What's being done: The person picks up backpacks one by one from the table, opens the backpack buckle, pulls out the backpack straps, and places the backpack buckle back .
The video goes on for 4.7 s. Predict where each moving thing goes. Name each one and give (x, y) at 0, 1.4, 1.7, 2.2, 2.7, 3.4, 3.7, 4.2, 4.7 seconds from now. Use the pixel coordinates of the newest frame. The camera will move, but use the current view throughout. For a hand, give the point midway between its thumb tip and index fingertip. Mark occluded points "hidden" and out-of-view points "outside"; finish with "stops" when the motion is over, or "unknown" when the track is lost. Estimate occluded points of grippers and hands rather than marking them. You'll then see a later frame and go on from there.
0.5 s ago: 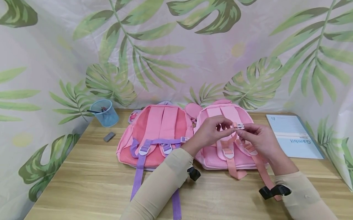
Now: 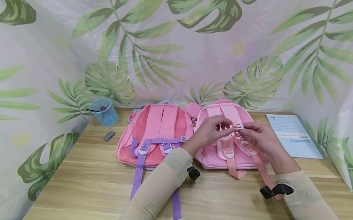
peach backpack strap with white buckle: (237, 127) (238, 128) (237, 129) (239, 129) (239, 129) (247, 133) (250, 137) (250, 141) (250, 142)
left hand: (226, 128) (226, 137) (224, 141) (222, 143) stops
right hand: (232, 126) (235, 125) (236, 124) (241, 122) (242, 121) (255, 126) (261, 131) (260, 139) (259, 141)

